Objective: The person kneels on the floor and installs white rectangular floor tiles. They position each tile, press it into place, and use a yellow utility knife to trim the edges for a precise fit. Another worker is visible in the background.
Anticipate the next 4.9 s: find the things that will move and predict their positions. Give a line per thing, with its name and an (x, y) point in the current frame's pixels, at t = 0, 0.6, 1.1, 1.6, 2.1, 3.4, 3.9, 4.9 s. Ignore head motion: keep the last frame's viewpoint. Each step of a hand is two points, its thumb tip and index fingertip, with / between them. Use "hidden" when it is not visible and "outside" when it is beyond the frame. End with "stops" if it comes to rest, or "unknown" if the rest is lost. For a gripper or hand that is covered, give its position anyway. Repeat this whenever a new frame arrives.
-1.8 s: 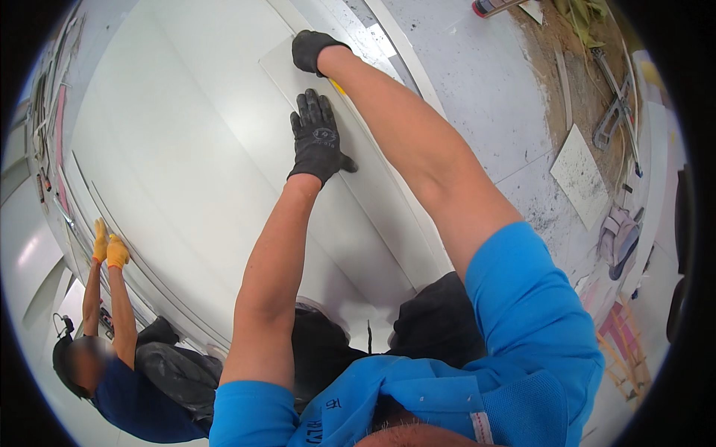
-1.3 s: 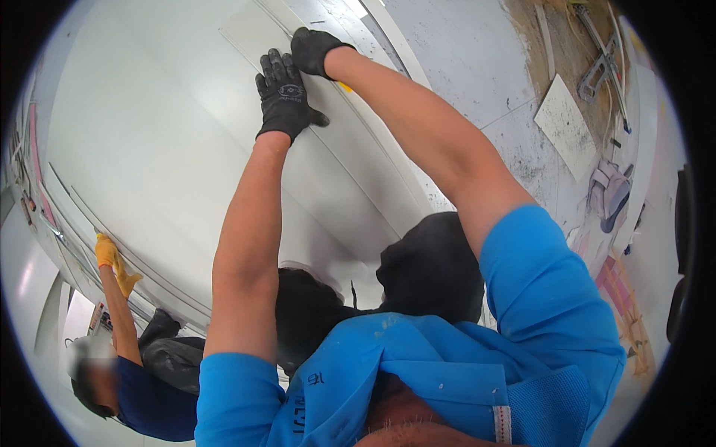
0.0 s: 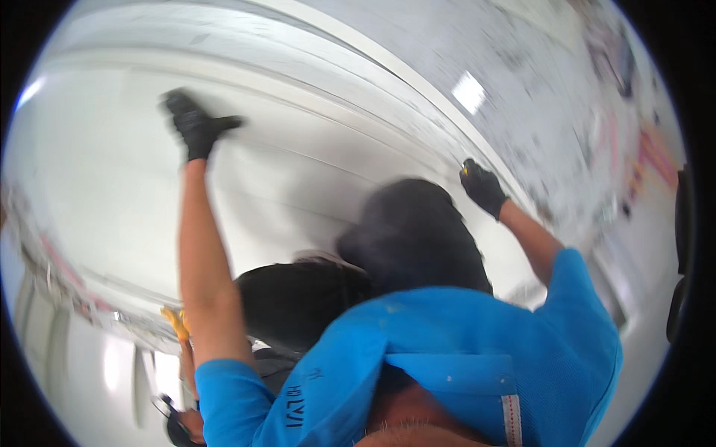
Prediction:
yellow utility knife: (465, 171) (208, 65) (304, 100) (401, 152) (424, 169) (355, 133) (355, 123) (385, 65)
long white rectangular panel: (336, 151) (311, 131) (319, 132) (329, 139) (312, 135) (269, 122) (269, 122) (200, 94)
left hand: (236, 119)/(177, 89) (257, 115)/(190, 86) (255, 112)/(189, 82) (228, 111)/(173, 78) (204, 111)/(153, 84) (233, 113)/(174, 84) (177, 150)/(164, 97) (117, 104)/(120, 60)
right hand: (460, 174)/(463, 162) (158, 69)/(166, 59) (239, 82)/(244, 75) (412, 164)/(408, 152) (433, 178)/(432, 173) (357, 153)/(358, 127) (357, 141)/(359, 119) (362, 75)/(382, 58)

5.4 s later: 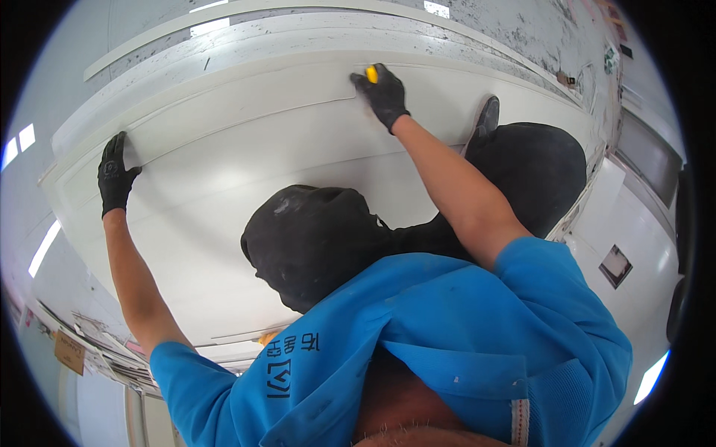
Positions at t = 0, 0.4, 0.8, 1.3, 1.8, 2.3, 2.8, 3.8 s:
yellow utility knife: (373, 76) (351, 78) (349, 76) (371, 72) (374, 70) (375, 72) (379, 74) (381, 42)
long white rectangular panel: (252, 101) (235, 110) (233, 111) (231, 110) (229, 110) (229, 109) (222, 118) (244, 107)
left hand: (132, 169)/(121, 134) (118, 172)/(110, 138) (118, 177)/(109, 144) (136, 166)/(122, 131) (136, 163)/(124, 130) (137, 167)/(123, 131) (135, 161)/(94, 175) (143, 156)/(100, 166)
right hand: (349, 77)/(369, 71) (330, 80)/(343, 82) (329, 79)/(341, 79) (350, 76)/(361, 78) (353, 76)/(364, 77) (354, 77)/(365, 77) (357, 79)/(369, 81) (359, 54)/(374, 56)

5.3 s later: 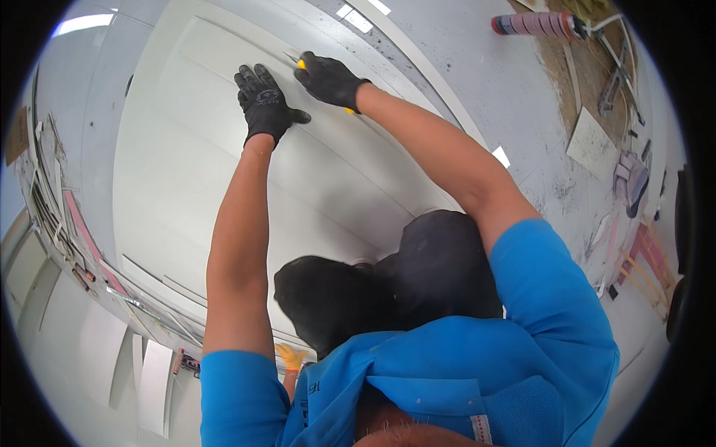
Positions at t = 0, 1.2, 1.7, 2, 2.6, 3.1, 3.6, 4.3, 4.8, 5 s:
yellow utility knife: (303, 66) (310, 85) (347, 112) (373, 137) (406, 153) (274, 60) (328, 91) (360, 121) (388, 147) (394, 153)
right hand: (294, 75)/(309, 68) (324, 95)/(327, 95) (358, 123)/(362, 123) (380, 140)/(383, 141) (402, 163)/(406, 154) (274, 68)/(285, 61) (274, 70)/(278, 63) (369, 131)/(373, 129) (397, 154)/(399, 153) (404, 160)/(405, 158)

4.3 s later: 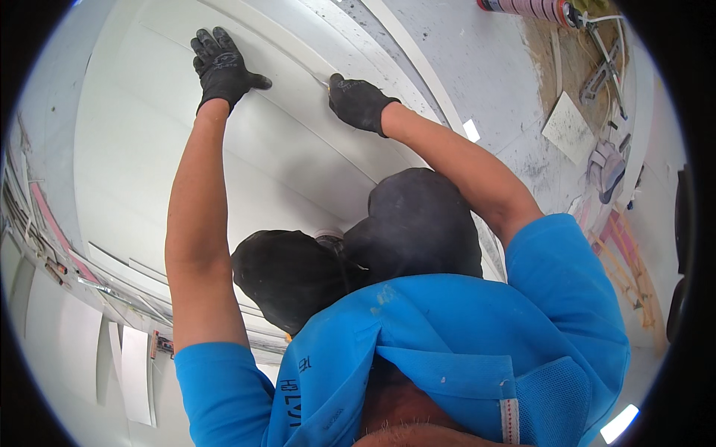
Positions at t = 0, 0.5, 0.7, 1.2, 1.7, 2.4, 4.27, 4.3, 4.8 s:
yellow utility knife: (327, 85) (355, 114) (362, 120) (433, 175) (636, 258) (437, 93) (427, 142) (418, 141) (617, 238)
long white rectangular panel: (330, 129) (329, 124) (334, 126) (331, 122) (317, 163) stops
left hand: (262, 79)/(214, 29) (260, 76)/(212, 27) (259, 76)/(211, 28) (260, 75)/(214, 26) (273, 67)/(223, 18) (262, 99)/(211, 48) (227, 139)/(201, 128) (227, 136)/(201, 125) (224, 129)/(201, 120)
right hand: (336, 96)/(341, 94) (365, 121)/(367, 120) (372, 128)/(373, 126) (427, 186)/(432, 184) (661, 254)/(658, 228) (417, 82)/(414, 96) (399, 126)/(412, 133) (391, 129)/(406, 136) (628, 205)/(625, 184)

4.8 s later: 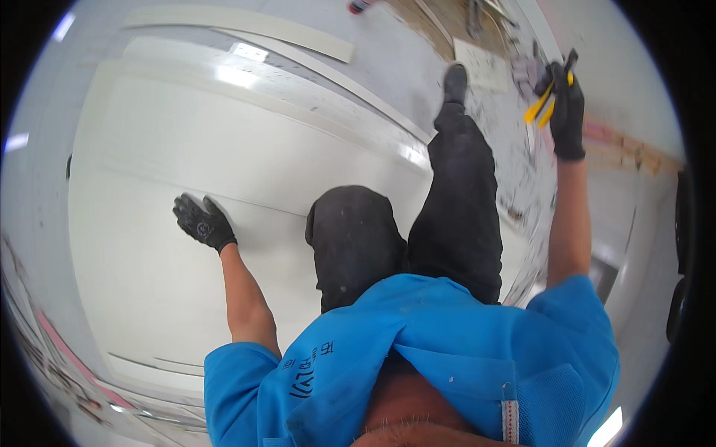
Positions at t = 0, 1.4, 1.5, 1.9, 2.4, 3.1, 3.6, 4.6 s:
yellow utility knife: (553, 94) (440, 260) (444, 256) (444, 250) (454, 253) (429, 196) (445, 197) (221, 73)
long white rectangular panel: (291, 168) (406, 213) (416, 204) (417, 202) (327, 187) (314, 171) (283, 157) (283, 157)
left hand: (204, 198)/(182, 195) (240, 170)/(216, 141) (282, 153)/(273, 114) (307, 132)/(311, 103) (264, 164)/(214, 156) (207, 134)/(173, 133) (180, 115)/(146, 120) (191, 114)/(156, 118)
right hand: (538, 62)/(526, 55) (448, 245)/(445, 256) (449, 241)/(446, 254) (452, 235)/(451, 246) (452, 242)/(447, 252) (418, 190)/(423, 191) (431, 193)/(440, 193) (214, 77)/(216, 71)

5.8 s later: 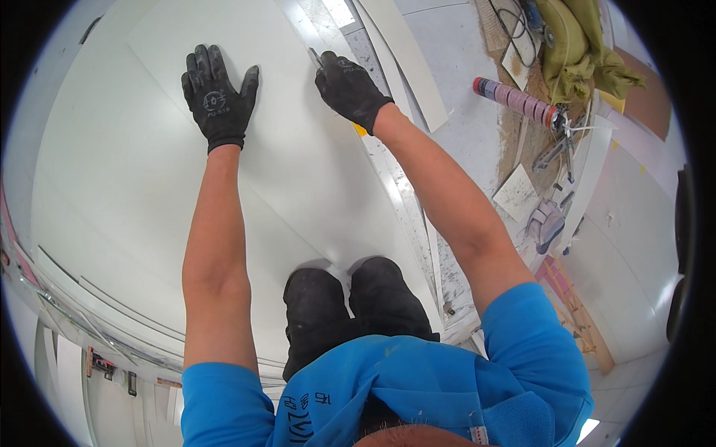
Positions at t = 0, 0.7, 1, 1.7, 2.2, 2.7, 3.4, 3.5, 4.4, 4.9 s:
yellow utility knife: (322, 68) (359, 128) (385, 164) (383, 158) (333, 100) (333, 99) (325, 90) (327, 91) (337, 107) (343, 117)
right hand: (319, 76)/(328, 70) (325, 86)/(327, 82) (363, 138)/(367, 131) (372, 150)/(379, 150) (331, 115)/(340, 109) (338, 118)/(342, 112) (337, 117)/(336, 115) (338, 115)/(337, 115) (347, 127)/(347, 129) (350, 139)/(351, 137)

